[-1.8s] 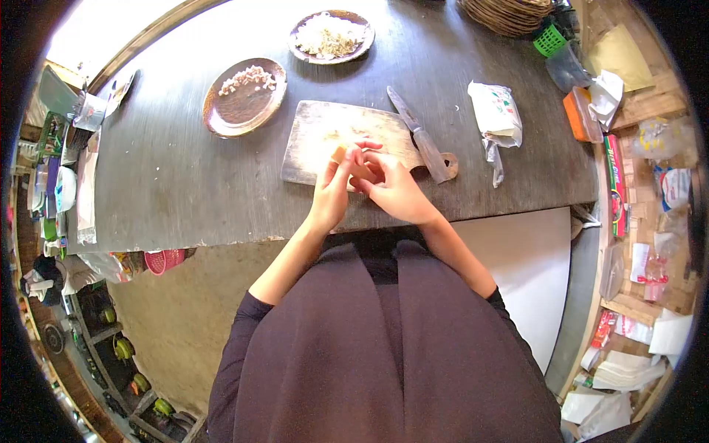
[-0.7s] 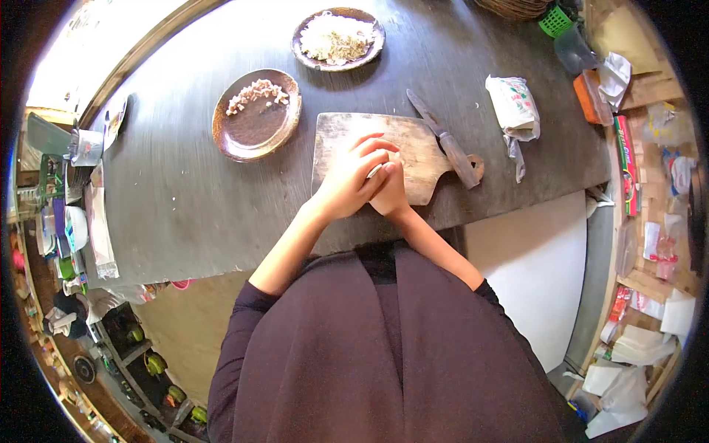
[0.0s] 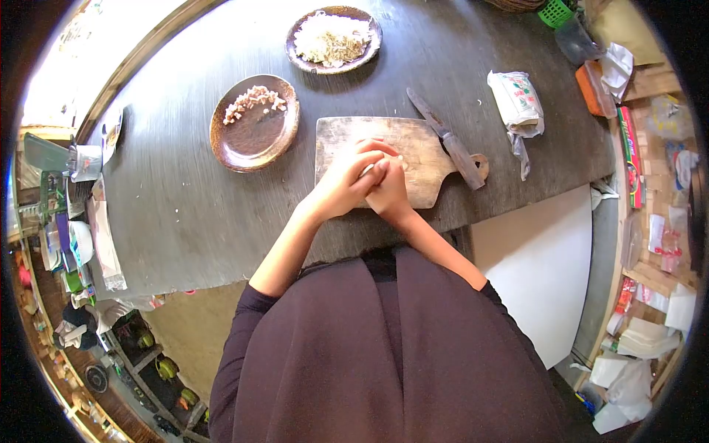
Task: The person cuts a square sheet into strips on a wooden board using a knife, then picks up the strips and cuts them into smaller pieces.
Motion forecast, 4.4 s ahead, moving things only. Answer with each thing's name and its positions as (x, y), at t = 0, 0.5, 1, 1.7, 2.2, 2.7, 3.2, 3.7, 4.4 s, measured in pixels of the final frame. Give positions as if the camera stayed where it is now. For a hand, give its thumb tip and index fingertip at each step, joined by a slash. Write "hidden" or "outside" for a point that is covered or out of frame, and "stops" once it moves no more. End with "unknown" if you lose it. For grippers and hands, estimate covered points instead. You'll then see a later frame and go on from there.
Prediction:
pale folded sheet strips: (369, 169) (386, 146) (382, 150) (378, 149) (373, 205) (361, 191) (334, 164) (351, 177) (368, 189)
left hand: (387, 170)/(389, 166) (366, 182)/(375, 169) (369, 190)/(363, 182) (346, 183)/(359, 161) (353, 163)/(375, 177) (344, 156)/(376, 169) (350, 151)/(351, 171) (371, 170)/(383, 172) (391, 203)/(391, 195)
right hand: (353, 175)/(357, 170) (389, 142)/(373, 126) (392, 143)/(367, 125) (372, 168)/(351, 159) (358, 190)/(346, 182) (360, 185)/(356, 184) (380, 183)/(384, 152) (352, 209)/(350, 165) (381, 186)/(381, 178)

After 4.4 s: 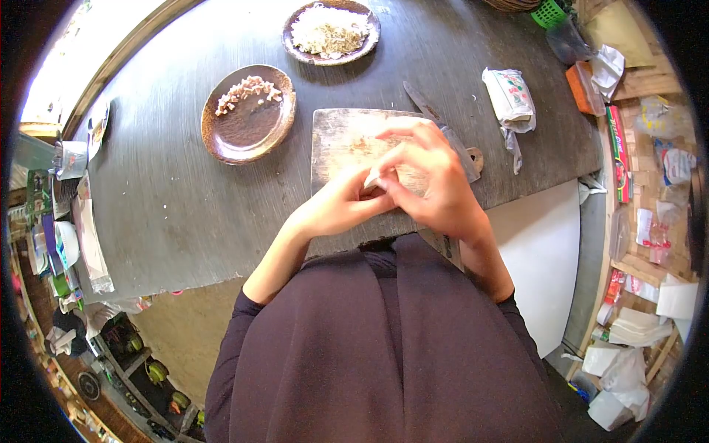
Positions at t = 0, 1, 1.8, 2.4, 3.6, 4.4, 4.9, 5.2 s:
kitchen knife with dark handle: (440, 126) (440, 126) (440, 126) (449, 129) (434, 174) (423, 182) (417, 184) (415, 185)
pale folded sheet strips: (373, 179) (391, 149) (382, 152) (391, 150) (399, 148) (373, 154) stops
left hand: (395, 194)/(395, 186) (360, 153)/(354, 154) (358, 159)/(347, 159) (383, 167)/(384, 151) (390, 160)/(392, 148) (380, 161)/(381, 139) (374, 162)/(378, 154) (374, 162)/(378, 154)
right hand: (388, 176)/(389, 168) (417, 151)/(420, 149) (408, 144)/(414, 143) (444, 148)/(455, 128) (420, 218)/(421, 186) (411, 221)/(410, 190) (407, 222)/(405, 192) (406, 223)/(403, 193)

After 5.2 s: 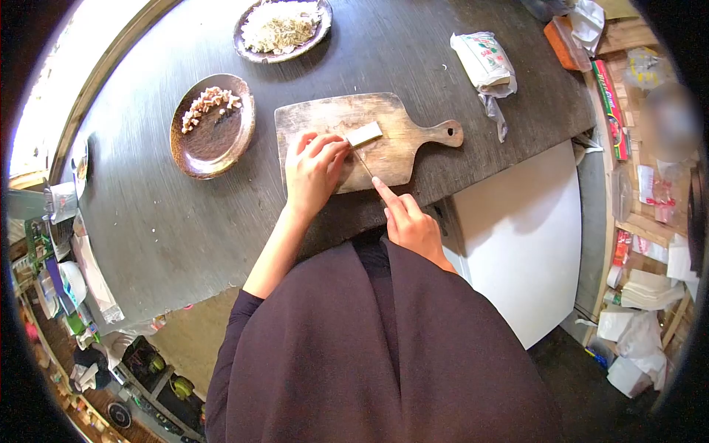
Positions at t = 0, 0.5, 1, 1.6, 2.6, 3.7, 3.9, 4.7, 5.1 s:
kitchen knife with dark handle: (372, 176) (370, 178) (367, 174) (380, 197) (403, 189) (424, 133) (420, 129) (432, 124) (433, 125)
pale folded sheet strips: (342, 144) (339, 144) (338, 146) (334, 158) (332, 170) hidden hidden (371, 149) (371, 149)
short pale stack of sheet strips: (366, 133) (366, 133) (366, 133) (366, 133) (370, 130) (367, 127) (367, 127) (366, 130) (352, 124)
left hand: (342, 153)/(345, 144) (341, 152)/(343, 144) (341, 152)/(343, 145) (343, 152)/(344, 148) (339, 162)/(331, 146) (360, 135)/(359, 121) (359, 133)/(357, 119) (359, 135)/(358, 125) (350, 128)/(340, 113)
right hand: (385, 211)/(376, 181) (380, 214)/(371, 182) (379, 211)/(369, 176) (387, 230)/(381, 201) (406, 223)/(409, 191) (426, 161)/(430, 126) (424, 157)/(426, 122) (436, 152)/(436, 117) (438, 153)/(437, 118)

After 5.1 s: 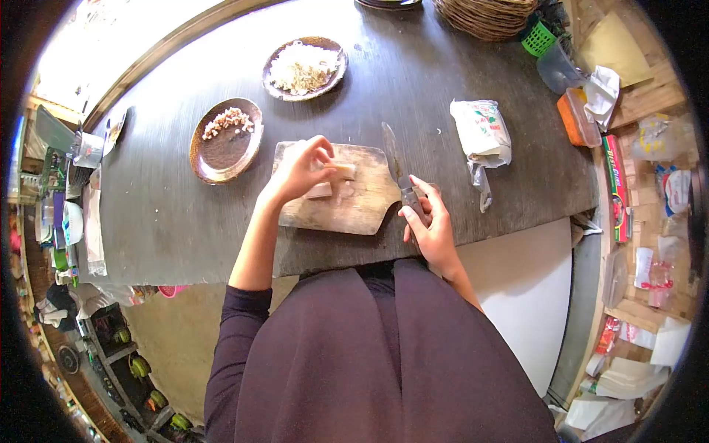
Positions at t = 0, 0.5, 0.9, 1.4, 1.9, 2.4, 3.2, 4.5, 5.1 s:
kitchen knife with dark handle: (404, 183) (399, 187) (387, 202) (380, 203) (381, 204) (381, 191) (360, 193) stops
pale folded sheet strips: (319, 190) (319, 190) (315, 190) (312, 190) (311, 190) (304, 199) (279, 250) (194, 295) (215, 294)
short pale stack of sheet strips: (340, 171) (313, 158) stops
left hand: (334, 173)/(328, 158) (307, 168)/(300, 155) (317, 197)/(312, 181) (314, 193)/(311, 181) (314, 192)/(312, 183) (321, 195)/(317, 187) (310, 233)/(314, 214) (257, 268)/(249, 262) (272, 264)/(266, 257)
right hand: (404, 210)/(410, 177) (401, 212)/(407, 180) (387, 221)/(392, 186) (380, 223)/(385, 187) (379, 226)/(385, 191) (381, 212)/(390, 178) (335, 224)/(336, 218) (264, 273)/(263, 267) (284, 269)/(282, 264)

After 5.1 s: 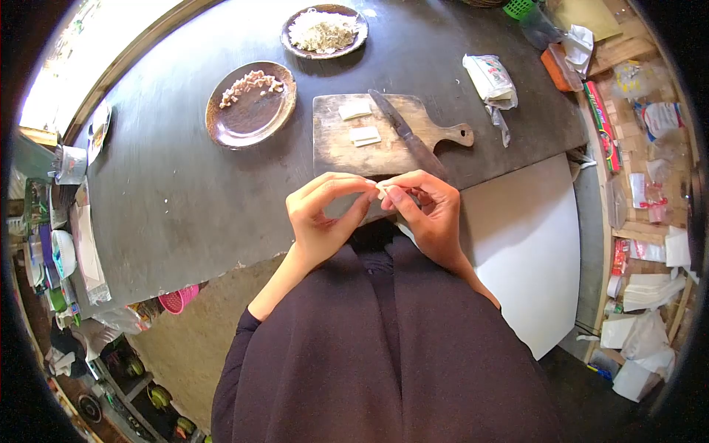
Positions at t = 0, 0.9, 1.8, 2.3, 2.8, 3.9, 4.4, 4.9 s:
kitchen knife with dark handle: (407, 134) (407, 134) (407, 134) (407, 134) (407, 134) (407, 134) (408, 136) (433, 158)
pale folded sheet strips: (382, 190) (405, 159) (425, 144) (438, 146) (441, 146) (421, 144) (394, 146) (395, 150)
small pale sheet pieces: (364, 136) (364, 136) (372, 133) (368, 140) (343, 122) hidden hidden hidden
left hand: (365, 195)/(367, 183) (389, 161)/(389, 148) (371, 141)/(374, 121) (371, 143)/(368, 136) (345, 116)/(340, 112) (419, 154)/(413, 144) (393, 150)/(388, 148) (394, 155)/(389, 147)
right hand: (387, 193)/(383, 188) (416, 159)/(418, 157) (432, 145)/(431, 143) (444, 146)/(443, 144) (449, 145)/(447, 144) (429, 146)/(426, 141) (417, 152)/(423, 128) (437, 170)/(438, 140)

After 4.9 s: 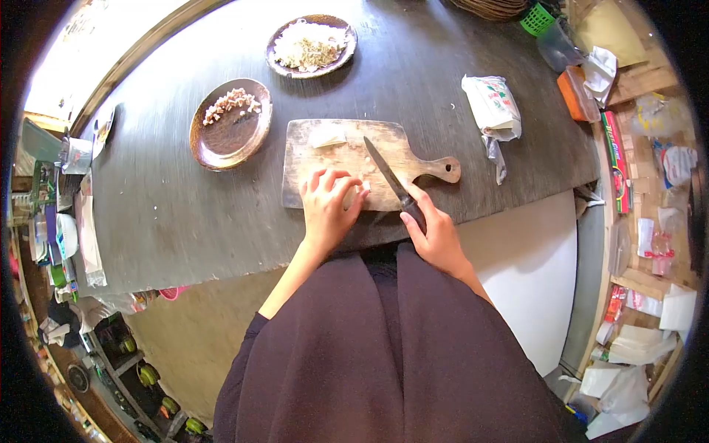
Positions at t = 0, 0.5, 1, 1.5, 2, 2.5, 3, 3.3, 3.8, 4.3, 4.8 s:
kitchen knife with dark handle: (404, 198) (396, 217) (400, 233) (400, 234) (410, 244) (393, 220) (387, 217) (385, 211) (382, 211) stops
left hand: (363, 191)/(358, 182) (365, 200)/(366, 193) (362, 202)/(364, 197) (361, 203)/(362, 199) (359, 202)/(363, 198) (356, 209)/(365, 197) (365, 199)/(366, 193) stops
right hand: (404, 214)/(409, 181) (394, 237)/(401, 199) (399, 249)/(397, 224) (390, 249)/(411, 228) (398, 253)/(421, 241) (381, 249)/(399, 212) (387, 245)/(391, 208) (387, 246)/(388, 209) (393, 248)/(382, 211) (399, 251)/(380, 211) (397, 245)/(379, 208)

